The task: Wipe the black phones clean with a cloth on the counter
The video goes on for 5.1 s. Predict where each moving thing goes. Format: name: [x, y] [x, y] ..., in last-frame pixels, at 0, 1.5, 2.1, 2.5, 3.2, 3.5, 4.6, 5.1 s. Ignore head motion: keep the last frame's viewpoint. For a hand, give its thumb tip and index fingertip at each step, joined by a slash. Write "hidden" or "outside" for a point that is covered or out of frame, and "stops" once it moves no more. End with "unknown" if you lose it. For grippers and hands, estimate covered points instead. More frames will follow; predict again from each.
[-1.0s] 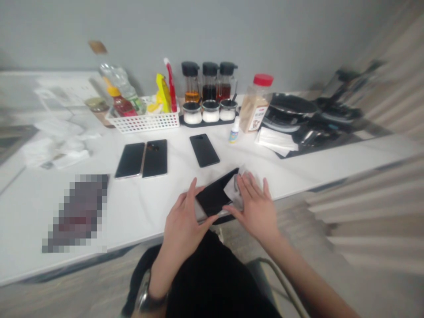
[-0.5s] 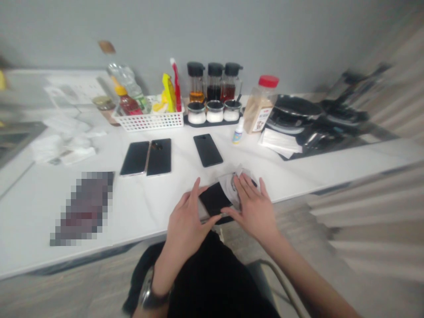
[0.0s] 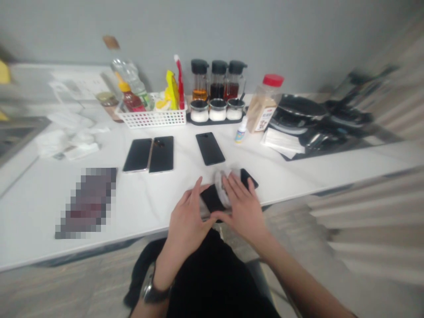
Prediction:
grey-white cloth: [225, 185] [211, 190] [216, 199] [214, 201] [267, 176] stops
black phone: [227, 192] [233, 190] [231, 190] [231, 191] [205, 195] [188, 160] [179, 151] [174, 148]
black phone with blue back: [210, 148] [210, 148] [210, 148] [210, 148] [210, 148] [210, 148] [206, 145] [216, 171]
left hand: [215, 210]/[203, 177] [211, 209]/[200, 175] [212, 211]/[201, 176] [212, 213]/[203, 177] [197, 218]/[190, 187] [204, 186]/[180, 155] [190, 169]/[184, 152] [195, 163]/[195, 154]
right hand: [213, 213]/[225, 181] [202, 223]/[214, 189] [212, 231]/[218, 194] [219, 221]/[216, 198] [244, 188]/[243, 179] [196, 155]/[195, 147] [203, 156]/[209, 140] [229, 165]/[209, 168]

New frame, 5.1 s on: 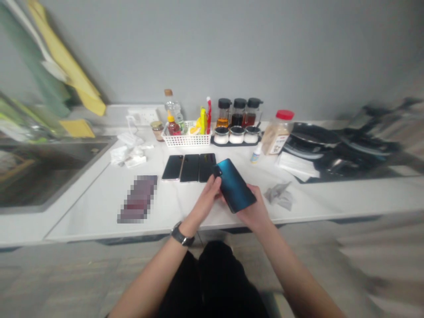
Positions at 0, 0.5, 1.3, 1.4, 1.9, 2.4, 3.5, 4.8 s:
grey-white cloth: [280, 194] [280, 194] [214, 164] [207, 177] [212, 181] [204, 166] [199, 174] [204, 167]
black phone with blue back: [234, 185] [220, 196] [216, 182] [216, 174] [217, 179] [207, 169] [207, 173] [211, 176]
left hand: [219, 177]/[217, 170] [224, 180]/[229, 184] [211, 160]/[225, 159] [208, 160]/[226, 163] [211, 162]/[228, 164] [196, 155]/[211, 151] [198, 157]/[215, 158] [202, 160]/[215, 157]
right hand: [245, 181]/[228, 182] [223, 206]/[218, 189] [215, 177]/[210, 163] [206, 201]/[203, 174] [211, 215]/[206, 173] [208, 193]/[197, 162] [205, 206]/[194, 172] [206, 201]/[197, 167]

